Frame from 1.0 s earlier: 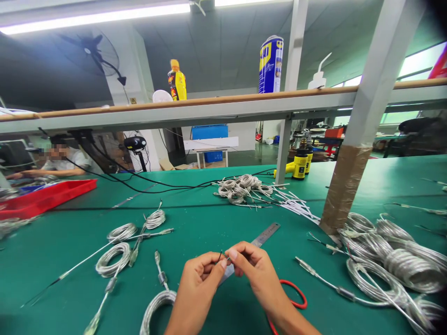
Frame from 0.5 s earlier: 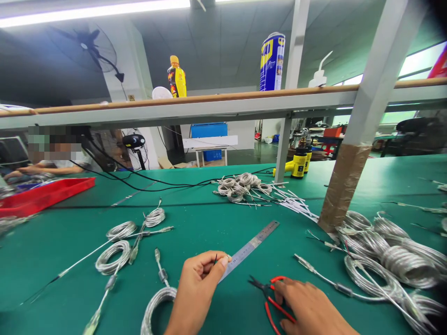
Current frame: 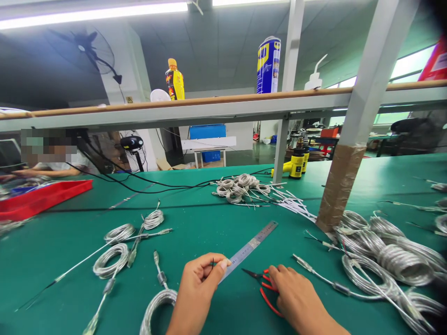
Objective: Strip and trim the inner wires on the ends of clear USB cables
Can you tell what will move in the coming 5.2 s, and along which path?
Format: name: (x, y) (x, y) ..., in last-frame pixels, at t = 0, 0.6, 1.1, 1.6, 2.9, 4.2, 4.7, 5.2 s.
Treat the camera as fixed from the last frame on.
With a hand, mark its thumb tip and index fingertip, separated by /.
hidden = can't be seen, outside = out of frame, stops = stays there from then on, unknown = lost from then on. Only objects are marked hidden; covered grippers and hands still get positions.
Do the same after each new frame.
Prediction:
red-handled scissors: (268, 287) (255, 294) (256, 299) (255, 299) (292, 315) stops
steel ruler: (247, 250) (247, 250) (247, 250) (247, 250) (255, 242) (278, 242) stops
left hand: (229, 259)/(233, 269) (233, 264)/(235, 275) (233, 264)/(235, 273) (233, 263)/(235, 273) (241, 279)/(236, 293) (228, 270)/(227, 284) (231, 274)/(228, 288) (230, 273)/(229, 287)
right hand: (292, 288)/(272, 282) (243, 304)/(256, 300) (239, 298)/(263, 306) (238, 293)/(262, 308) (234, 279)/(226, 265) (244, 237)/(258, 255) stops

